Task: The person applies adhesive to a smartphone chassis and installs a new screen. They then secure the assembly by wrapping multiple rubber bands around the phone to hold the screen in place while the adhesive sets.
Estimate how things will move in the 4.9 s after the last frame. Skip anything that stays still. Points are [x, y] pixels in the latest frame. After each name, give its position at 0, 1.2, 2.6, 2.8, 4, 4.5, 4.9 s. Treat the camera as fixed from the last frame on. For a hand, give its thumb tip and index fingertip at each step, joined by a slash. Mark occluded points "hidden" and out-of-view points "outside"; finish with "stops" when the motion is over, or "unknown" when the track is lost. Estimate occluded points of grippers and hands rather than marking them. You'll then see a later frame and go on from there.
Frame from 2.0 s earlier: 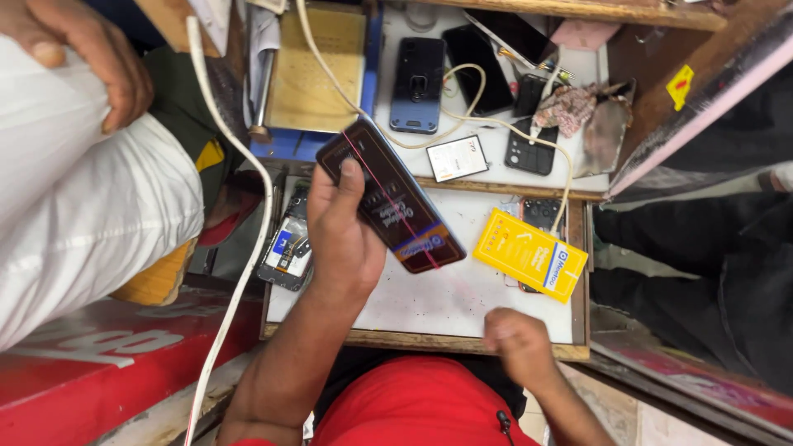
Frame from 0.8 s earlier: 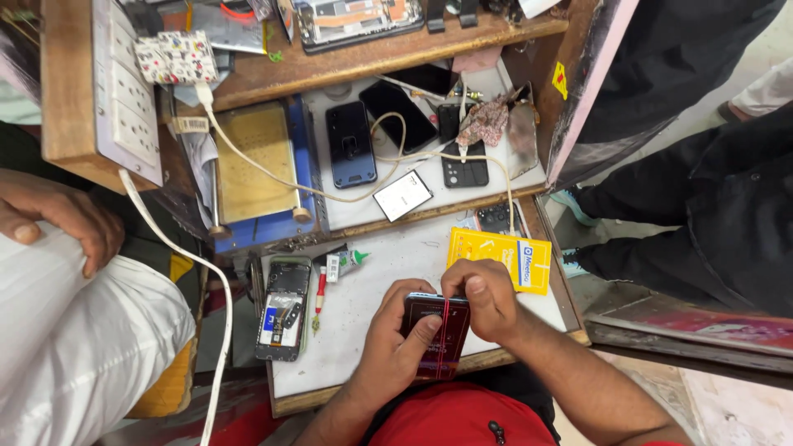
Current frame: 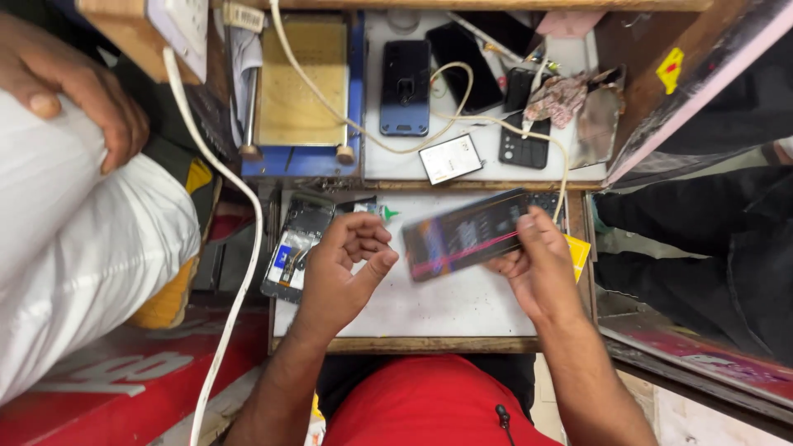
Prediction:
smartphone with new screen: [468, 234] [432, 251] [403, 263] [399, 267] [397, 272] [389, 277] [387, 273]
pink rubber band: [468, 253] [430, 264] [391, 264] [387, 267] [385, 273] [376, 278] [374, 275]
left hand: [400, 256]/[386, 216] [399, 254]/[390, 229] [402, 243]/[399, 229] [398, 246]/[399, 228] [396, 250]/[396, 233] [387, 254]/[389, 237] [384, 253]/[385, 235]
right hand: [523, 217]/[509, 208] [500, 268]/[473, 242] [568, 135]/[550, 160] [574, 22]/[584, 4] outside outside outside

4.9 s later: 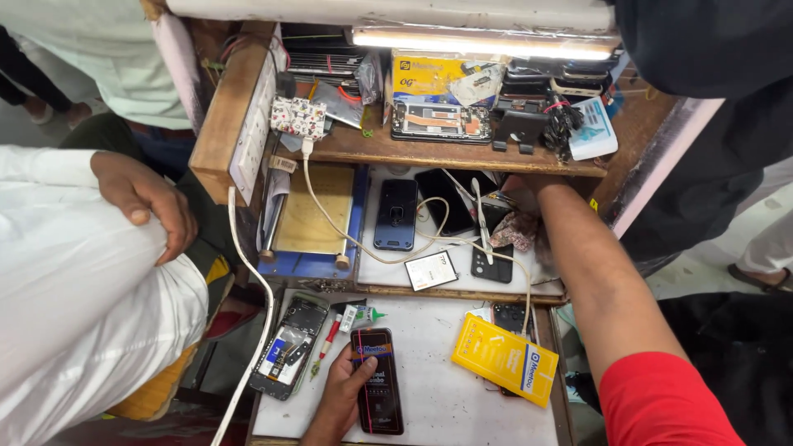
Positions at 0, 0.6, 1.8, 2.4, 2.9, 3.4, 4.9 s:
smartphone with new screen: [377, 380] [378, 375] [361, 383] [404, 404] [390, 378] [420, 367] [442, 391]
pink rubber band: [364, 382] [365, 378] [349, 387] [390, 399] [375, 373] [406, 359] [433, 382]
orange rubber band: hidden hidden [424, 329] [426, 360] [456, 374] [443, 363] [456, 386]
left hand: [375, 359]/[378, 343] [376, 355]/[379, 338] [356, 369]/[357, 351] [403, 390]/[414, 364] [391, 371]/[402, 344] [425, 364]/[422, 340] [446, 398]/[442, 376]
right hand: [531, 125]/[522, 123] [502, 172]/[499, 174] [433, 328]/[434, 322] [432, 367]/[428, 358] [520, 370]/[519, 382] [428, 399]/[423, 312] [468, 362]/[466, 365]

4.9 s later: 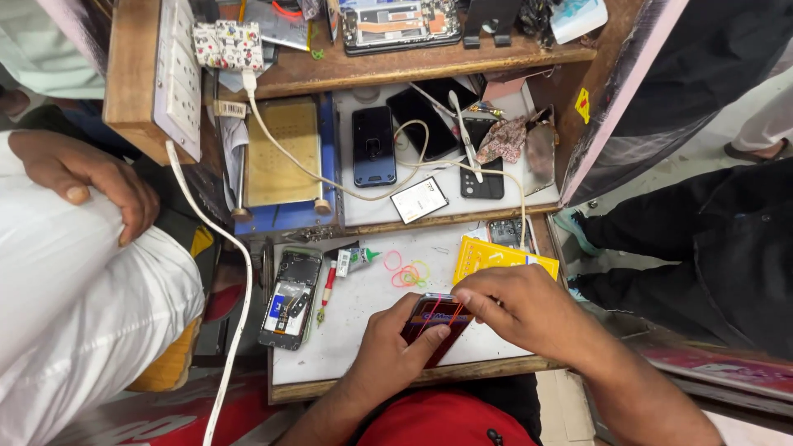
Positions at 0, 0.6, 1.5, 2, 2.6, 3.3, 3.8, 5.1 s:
smartphone with new screen: [437, 326] [427, 331] [423, 281] [333, 338] [399, 329] [352, 298] [414, 292] [418, 326]
pink rubber band: [428, 318] [417, 316] [423, 269] [339, 332] [405, 331] [364, 297] hidden [429, 326]
orange rubber band: [451, 320] [438, 335] [419, 297] [323, 346] [381, 330] [336, 297] hidden [402, 324]
pink rubber band: [400, 278] [400, 278] [400, 278] [400, 278] [415, 277] [462, 277] [412, 294] [421, 289]
left hand: [443, 331]/[436, 310] [439, 325]/[432, 298] [384, 316]/[370, 296] [313, 317]/[315, 298] [389, 315]/[395, 288] [351, 288]/[349, 267] [409, 306]/[407, 285] [419, 307]/[422, 293]
right hand: [460, 294]/[460, 296] [461, 276]/[453, 281] [464, 281]/[456, 264] [422, 295]/[418, 288] [417, 290]/[412, 290] [578, 243]/[551, 258] [449, 361]/[441, 338] [447, 286]/[441, 266]

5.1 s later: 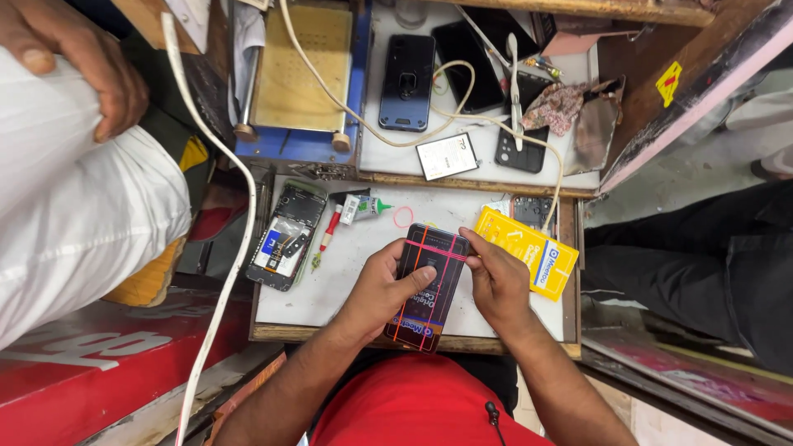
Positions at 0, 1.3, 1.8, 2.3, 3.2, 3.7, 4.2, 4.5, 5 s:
smartphone with new screen: [426, 287] [349, 251] [370, 261] [416, 316] [426, 261] [443, 265] [427, 268] [432, 276] [442, 272]
pink rubber band: [439, 290] [359, 247] [382, 261] [422, 329] hidden hidden [438, 274] [442, 280] hidden
orange rubber band: [410, 282] [336, 256] [356, 261] [411, 303] hidden hidden [415, 260] [419, 267] [436, 261]
pink rubber band: [436, 250] [332, 213] [368, 220] [451, 300] [442, 253] [441, 245] [439, 236] [442, 240] [463, 241]
pink rubber band: [403, 217] [403, 217] [404, 241] [443, 264] [418, 269] [449, 259] [431, 258] [435, 264] [445, 262]
left hand: [433, 269]/[436, 254] [347, 252]/[343, 221] [366, 265]/[369, 239] [409, 322]/[424, 302] [409, 282]/[410, 254] [419, 283]/[433, 263] [419, 277]/[421, 256] [424, 281]/[428, 264] [429, 287]/[422, 237]
right hand: [465, 253]/[465, 230] [432, 232]/[432, 223] [405, 240]/[403, 243] [496, 251]/[456, 258] [447, 349]/[443, 321] [480, 279]/[446, 263] [461, 269]/[465, 256] [465, 280]/[468, 272] [468, 276]/[471, 242]

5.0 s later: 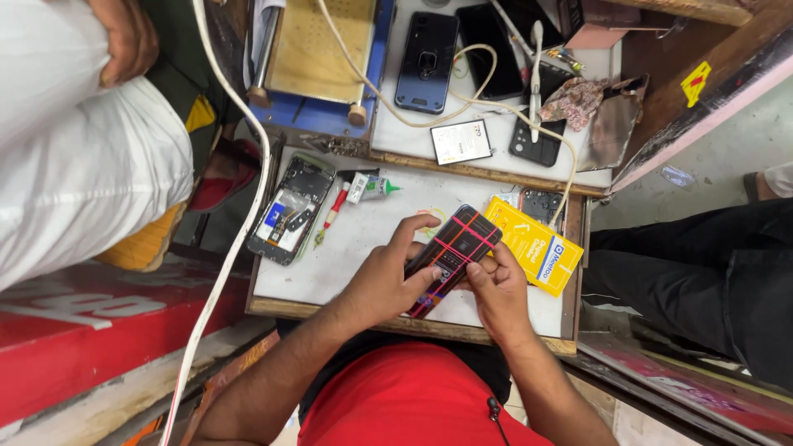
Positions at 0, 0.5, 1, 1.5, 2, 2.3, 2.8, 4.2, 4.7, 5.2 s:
smartphone with new screen: [449, 260] [447, 260] [443, 234] [447, 222] [414, 237] [423, 247] [450, 224] [391, 275] [357, 253] [385, 252]
pink rubber band: hidden hidden hidden hidden [404, 245] [437, 244] [465, 226] [377, 273] [343, 253] [370, 252]
orange rubber band: [444, 249] [443, 249] [438, 230] [447, 223] [422, 230] [412, 254] [436, 225] [401, 279] [369, 253] [396, 253]
pink rubber band: [472, 230] [472, 230] [476, 203] [481, 198] [452, 262] [436, 290] [444, 277] [388, 320] [360, 298] [383, 292]
pink rubber band: [454, 250] [455, 251] [457, 220] [456, 212] [435, 249] [429, 270] [447, 253] [392, 301] [360, 277] [385, 273]
left hand: [436, 274]/[431, 223] [433, 266]/[426, 229] [424, 257]/[414, 216] [403, 251]/[413, 211] [390, 214]/[371, 169] [399, 212]/[397, 178] [418, 261]/[413, 244] [384, 278]/[392, 250] [355, 244]/[356, 222] [382, 233]/[386, 211]
right hand: [474, 266]/[478, 232] [474, 266]/[479, 227] [477, 231]/[492, 199] [475, 226]/[498, 197] [470, 257]/[453, 232] [483, 247]/[429, 236] [489, 236]/[440, 224] [419, 281]/[411, 272] [437, 221]/[439, 217] [442, 224]/[444, 217]

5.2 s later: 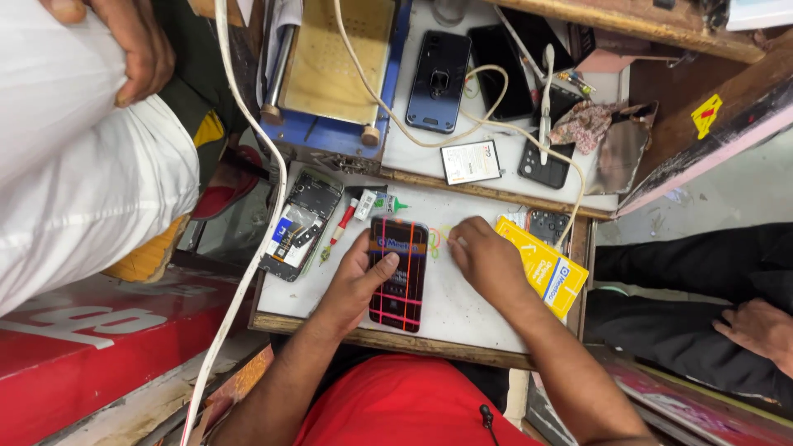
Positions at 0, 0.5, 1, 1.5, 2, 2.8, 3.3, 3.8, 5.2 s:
smartphone with new screen: [398, 275] [424, 319] [400, 263] [439, 258] [444, 271] [437, 286] [440, 298] [430, 300] [341, 280]
pink rubber band: [383, 275] [409, 320] [381, 260] hidden hidden [422, 284] [425, 295] [416, 298] hidden
orange rubber band: [409, 276] [432, 324] [411, 267] hidden hidden [450, 290] [448, 301] [437, 303] [352, 286]
pink rubber band: [395, 316] [398, 357] [389, 303] hidden hidden [430, 330] [434, 345] [423, 348] [340, 325]
pink rubber band: [398, 297] [411, 343] [394, 288] hidden hidden [434, 311] [437, 323] [427, 325] [344, 308]
yellow rubber band: [451, 239] [456, 271] [482, 248] [436, 257] [469, 270] [448, 249] [451, 251] [441, 251] [351, 242]
left hand: [396, 257]/[399, 233] [429, 299]/[450, 279] [402, 251]/[403, 228] [428, 277]/[430, 255] [444, 280]/[456, 270] [439, 264]/[442, 237] [439, 267]/[446, 254] [430, 268]/[442, 250] [337, 292]/[343, 269]
right hand: [453, 247]/[455, 239] [458, 283]/[460, 286] [597, 251]/[585, 269] [462, 338]/[459, 309] [546, 247]/[478, 233] [481, 254]/[477, 230] [480, 250]/[472, 237] [455, 308]/[458, 240] [449, 267]/[447, 252]

